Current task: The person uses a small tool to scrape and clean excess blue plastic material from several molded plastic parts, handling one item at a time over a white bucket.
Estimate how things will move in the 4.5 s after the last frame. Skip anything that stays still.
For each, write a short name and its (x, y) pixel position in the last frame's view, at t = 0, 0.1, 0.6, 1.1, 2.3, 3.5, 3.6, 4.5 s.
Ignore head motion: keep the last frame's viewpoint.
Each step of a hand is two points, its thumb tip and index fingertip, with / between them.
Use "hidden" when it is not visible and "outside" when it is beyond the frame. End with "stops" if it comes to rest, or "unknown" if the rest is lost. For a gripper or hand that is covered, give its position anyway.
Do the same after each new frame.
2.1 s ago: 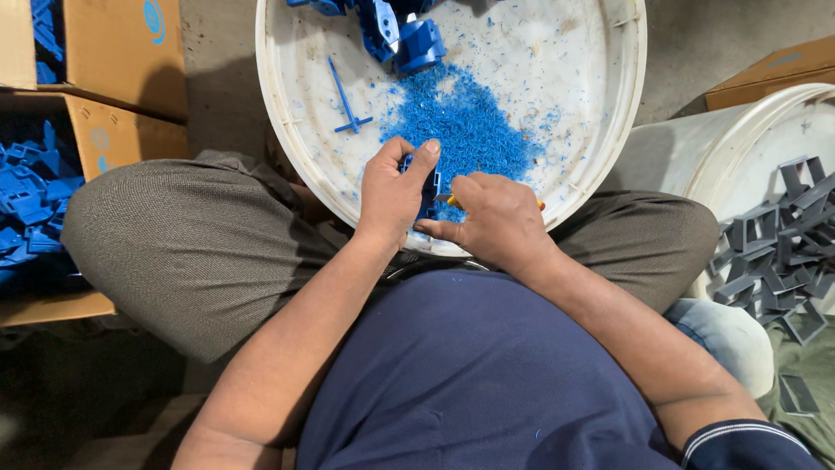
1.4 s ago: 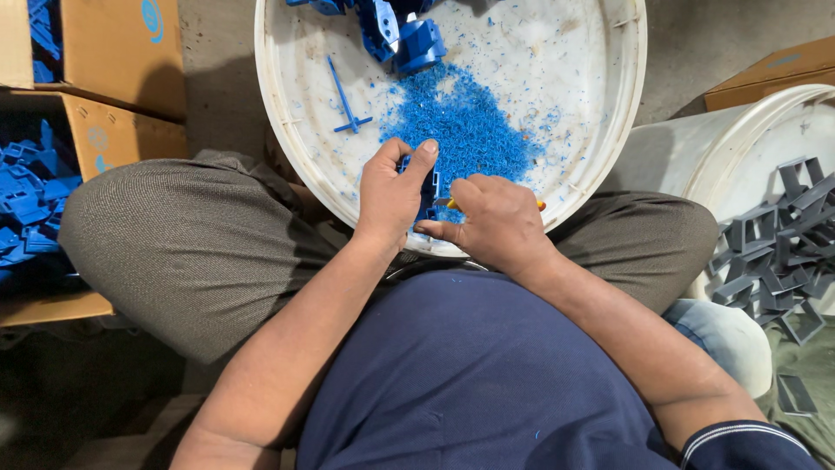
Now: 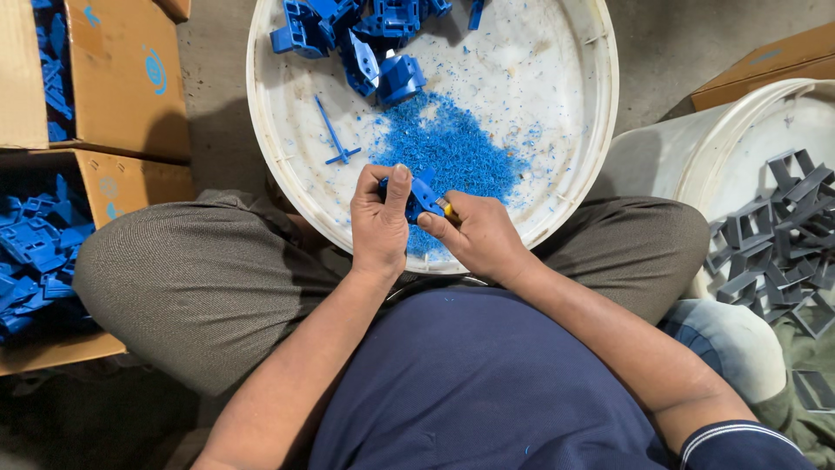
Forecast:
blue molded plastic part: (417, 197) (418, 197) (419, 195) (420, 213) (422, 223) (414, 213) stops
yellow utility knife: (451, 213) (450, 212) (451, 217) (466, 189) (461, 214) (458, 206) (455, 208) (460, 226)
left hand: (400, 170)/(401, 186) (401, 171)/(401, 187) (404, 173)/(404, 185) (405, 167)/(408, 192) (425, 172)/(423, 192) (409, 171)/(409, 191) (415, 172)/(414, 190) (402, 173)/(402, 191)
right hand: (419, 220)/(452, 228) (419, 221)/(452, 228) (420, 220)/(455, 232) (450, 188)/(450, 186) (446, 221)/(465, 209) (444, 212)/(462, 204) (441, 214)/(461, 202) (438, 238)/(440, 205)

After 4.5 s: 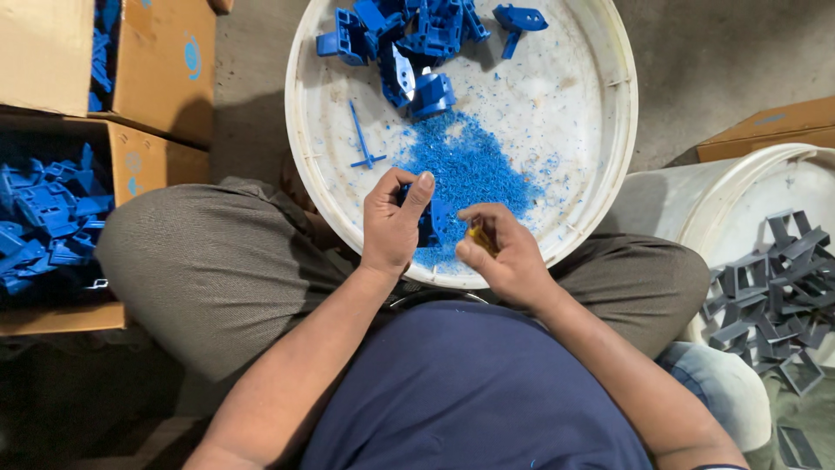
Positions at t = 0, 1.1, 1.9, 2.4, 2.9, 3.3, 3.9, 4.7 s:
yellow utility knife: (478, 236) (479, 223) (473, 225) (470, 228) (466, 241) (466, 241) (466, 249) (467, 237)
left hand: (427, 179)/(424, 197) (423, 172)/(425, 193) (426, 172)/(426, 194) (432, 175)/(431, 195) (443, 180)/(441, 195) (443, 180)/(442, 196) (448, 180)/(444, 197) (422, 170)/(426, 209)
right hand: (455, 246)/(460, 214) (432, 251)/(457, 220) (435, 248)/(458, 221) (432, 253)/(458, 227) (428, 259)/(465, 249) (430, 259)/(466, 246) (429, 257)/(469, 259) (433, 257)/(466, 242)

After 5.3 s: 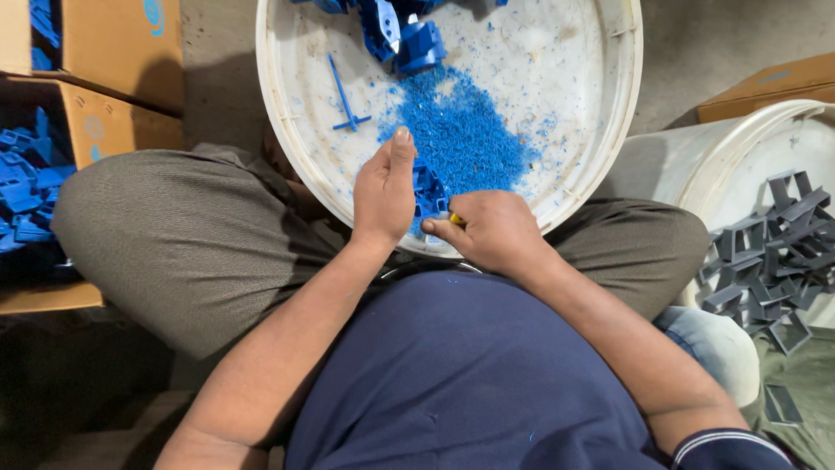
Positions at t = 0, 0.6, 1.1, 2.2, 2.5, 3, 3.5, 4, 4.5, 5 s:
blue molded plastic part: (427, 193) (446, 181) (488, 196) (421, 176) (437, 186) (434, 186) (437, 181) (436, 179) (432, 174) (450, 170)
yellow utility knife: (459, 219) (481, 196) (484, 206) (454, 204) (453, 210) (458, 210) (464, 202) (461, 214) (474, 209) (483, 184)
left hand: (401, 133)/(417, 163) (408, 144)/(432, 145) (506, 183)/(479, 167) (409, 149)/(406, 151) (425, 153)/(423, 155) (420, 148)/(416, 155) (419, 146)/(420, 151) (420, 144)/(419, 145) (416, 142)/(411, 144) (435, 146)/(440, 141)
right hand: (426, 230)/(469, 232) (443, 230)/(469, 205) (459, 214)/(471, 214) (472, 228)/(462, 210) (467, 228)/(455, 216) (473, 232)/(457, 211) (475, 225)/(467, 202) (476, 239)/(466, 215) (487, 236)/(486, 224) (497, 203)/(474, 186)

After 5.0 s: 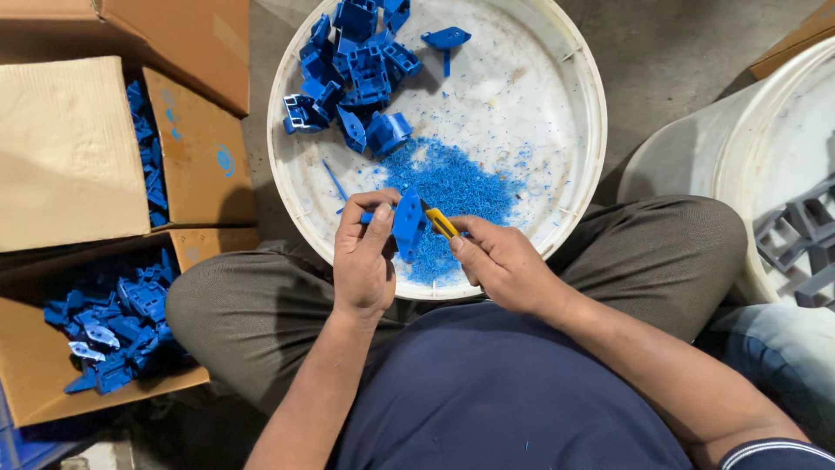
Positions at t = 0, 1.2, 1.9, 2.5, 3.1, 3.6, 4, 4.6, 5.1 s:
blue molded plastic part: (406, 223) (408, 235) (402, 228) (414, 243) (422, 260) (437, 275) (438, 274) (434, 272) (439, 266)
yellow utility knife: (444, 226) (438, 244) (468, 233) (450, 221) (454, 264) (462, 280) (462, 275) (460, 274) (465, 257)
left hand: (386, 207)/(390, 202) (384, 216)/(384, 221) (380, 207)/(378, 218) (449, 267)/(409, 211) (453, 299)/(439, 241) (469, 312)/(454, 258) (477, 297)/(453, 257) (477, 295)/(451, 255) (483, 285)/(448, 244)
right hand: (456, 241)/(440, 229) (453, 262)/(454, 253) (462, 249)/(467, 231) (448, 233)/(446, 246) (463, 269)/(460, 252) (472, 289)/(473, 269) (475, 282)/(474, 265) (474, 282)/(470, 270) (475, 268)/(469, 252)

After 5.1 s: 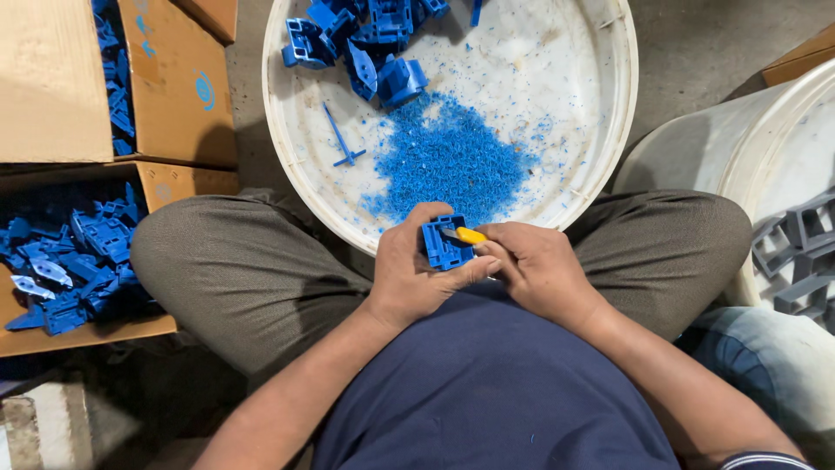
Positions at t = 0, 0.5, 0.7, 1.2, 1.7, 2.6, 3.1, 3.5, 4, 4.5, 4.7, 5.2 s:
blue molded plastic part: (446, 243) (443, 255) (444, 256) (445, 256) (448, 254) (452, 260) (451, 261) (452, 262) (457, 253) (455, 249) (459, 252) (459, 255)
yellow utility knife: (472, 236) (482, 257) (480, 258) (477, 257) (478, 251) (479, 256) (478, 256) (479, 255) (481, 247) (482, 236) (476, 242) (475, 247)
left hand: (491, 267)/(457, 220) (478, 280)/(460, 235) (477, 284)/(462, 237) (477, 281)/(463, 235) (483, 273)/(460, 228) (470, 270)/(464, 232) (470, 271)/(465, 231) (472, 272)/(466, 232) (496, 281)/(464, 228) (499, 278)/(461, 219) (501, 281)/(464, 223) (498, 282)/(467, 224)
right hand: (482, 249)/(477, 231) (485, 265)/(488, 254) (483, 266)/(489, 253) (481, 263)/(487, 253) (485, 258)/(488, 250) (487, 256)/(497, 264) (487, 256)/(499, 265) (486, 255)/(497, 260) (489, 256)/(482, 230) (493, 238)/(491, 249) (489, 243)/(488, 254) (484, 246)/(490, 264)

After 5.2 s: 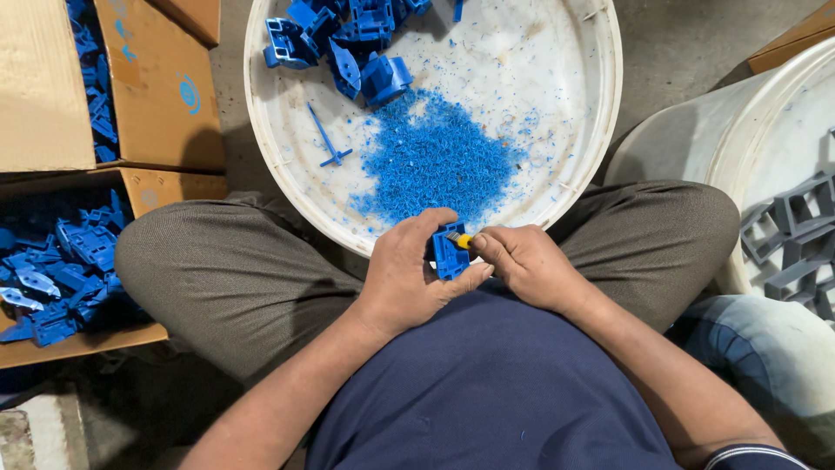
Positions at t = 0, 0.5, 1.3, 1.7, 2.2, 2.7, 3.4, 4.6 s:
blue molded plastic part: (449, 249) (450, 249) (440, 248) (441, 251) (441, 250) (447, 265) (444, 264) (439, 236)
yellow utility knife: (466, 242) (463, 240) (473, 239) (471, 246) (471, 245) (465, 260) (469, 264) (484, 234)
left hand: (489, 275)/(456, 219) (488, 270)/(457, 217) (477, 265)/(447, 219) (472, 267)/(450, 222) (473, 267)/(451, 226) (467, 281)/(461, 238) (466, 285)/(462, 242) (477, 276)/(450, 212)
right hand: (475, 240)/(481, 258) (472, 243)/(480, 254) (482, 243)/(473, 236) (477, 255)/(472, 233) (478, 255)/(474, 234) (479, 262)/(478, 261) (477, 275)/(473, 248) (500, 243)/(498, 247)

